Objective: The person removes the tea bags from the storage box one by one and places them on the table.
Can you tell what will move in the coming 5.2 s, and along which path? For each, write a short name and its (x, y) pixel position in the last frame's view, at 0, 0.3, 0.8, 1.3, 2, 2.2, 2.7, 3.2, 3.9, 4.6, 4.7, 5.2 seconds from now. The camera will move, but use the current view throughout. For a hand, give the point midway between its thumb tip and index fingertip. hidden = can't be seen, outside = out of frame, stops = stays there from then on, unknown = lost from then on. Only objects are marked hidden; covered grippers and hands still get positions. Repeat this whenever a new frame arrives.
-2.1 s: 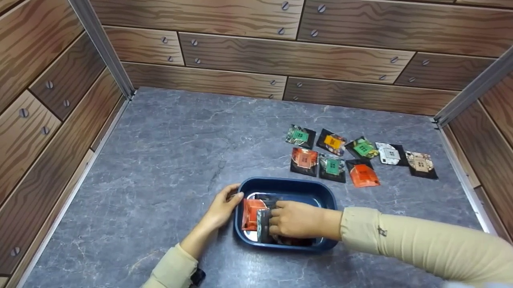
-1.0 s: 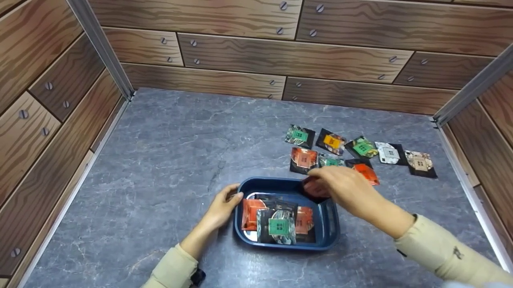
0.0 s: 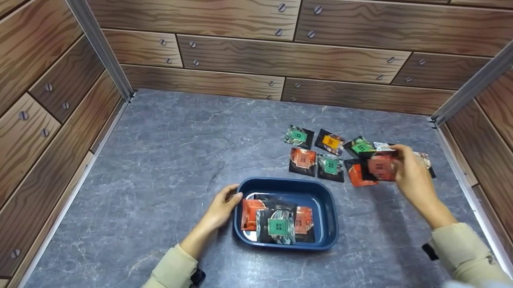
red and black tea bag: (380, 166) (392, 170) (389, 176) (385, 177) stops
green and black tea bag: (276, 225) (276, 225) (276, 225) (276, 225) (276, 225) (276, 225) (276, 225) (276, 225) (276, 225) (275, 235) stops
right hand: (397, 157) (410, 162) (409, 167) (403, 170) (391, 162) (379, 160) (348, 164) (308, 179) (274, 213) (263, 228) stops

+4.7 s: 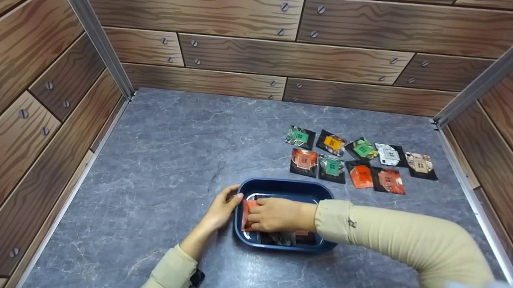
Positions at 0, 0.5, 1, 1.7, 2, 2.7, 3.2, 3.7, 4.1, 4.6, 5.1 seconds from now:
green and black tea bag: (277, 238) (278, 239) (279, 229) (292, 215) (306, 206) (362, 176) (396, 169) (421, 181) (420, 186) stops
right hand: (264, 228) (267, 227) (284, 217) (304, 208) (317, 205) (369, 179) (407, 168) (429, 177) (432, 183) (433, 188) (432, 189)

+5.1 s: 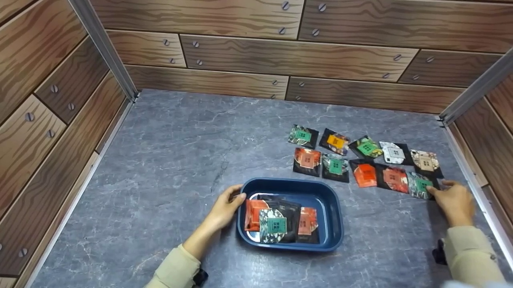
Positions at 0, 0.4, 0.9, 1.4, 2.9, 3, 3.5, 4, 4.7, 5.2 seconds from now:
teal and white floral tea bag: (277, 226) (277, 226) (277, 226) (277, 226) (277, 226) (277, 226) (272, 240) (273, 241) (276, 221) (278, 204)
right hand: (438, 187) (433, 179) (412, 167) (382, 165) (282, 216) (277, 221) (271, 231) (268, 231) (268, 225) (286, 205)

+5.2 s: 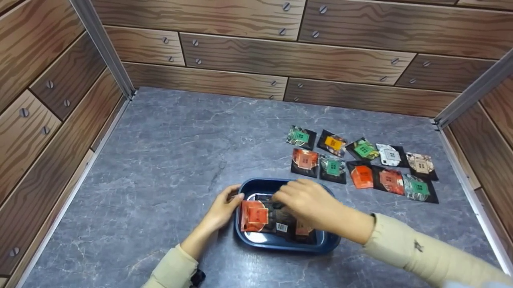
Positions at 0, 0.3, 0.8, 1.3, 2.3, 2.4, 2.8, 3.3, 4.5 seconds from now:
teal and white floral tea bag: (277, 205) (302, 186) (336, 168) (345, 180) (346, 197) stops
right hand: (284, 205) (305, 186) (341, 160) (353, 169) (354, 189) (354, 190) (353, 186) (341, 183) (277, 208)

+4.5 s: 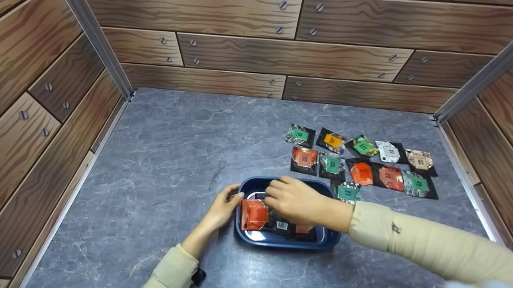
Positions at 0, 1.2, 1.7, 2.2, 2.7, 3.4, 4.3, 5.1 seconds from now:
orange and black tea bag: (256, 214) (247, 214) (246, 214) (252, 219) (270, 201) (317, 191) (366, 187) (368, 193)
right hand: (277, 206) (258, 221) (257, 219) (261, 214) (280, 206) (325, 198) (376, 192) (373, 201)

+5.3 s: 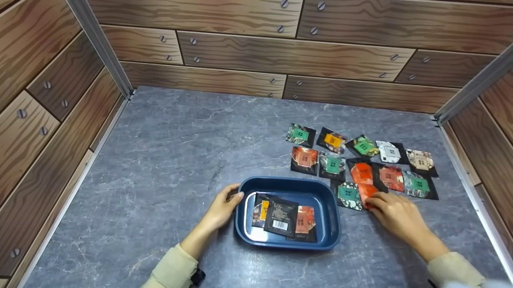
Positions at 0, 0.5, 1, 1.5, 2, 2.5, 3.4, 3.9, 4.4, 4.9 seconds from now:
black tea bag with barcode: (281, 217) (281, 217) (281, 217) (281, 217) (281, 217) (281, 217) (274, 218) (280, 211) (295, 207) (334, 194)
yellow and black tea bag: (261, 210) (261, 210) (261, 210) (261, 210) (261, 210) (261, 210) (261, 210) (269, 222) stops
right hand: (371, 205) (371, 206) (361, 199) (337, 194) (314, 205) (287, 217) (280, 215) (287, 211) (299, 204) (340, 198)

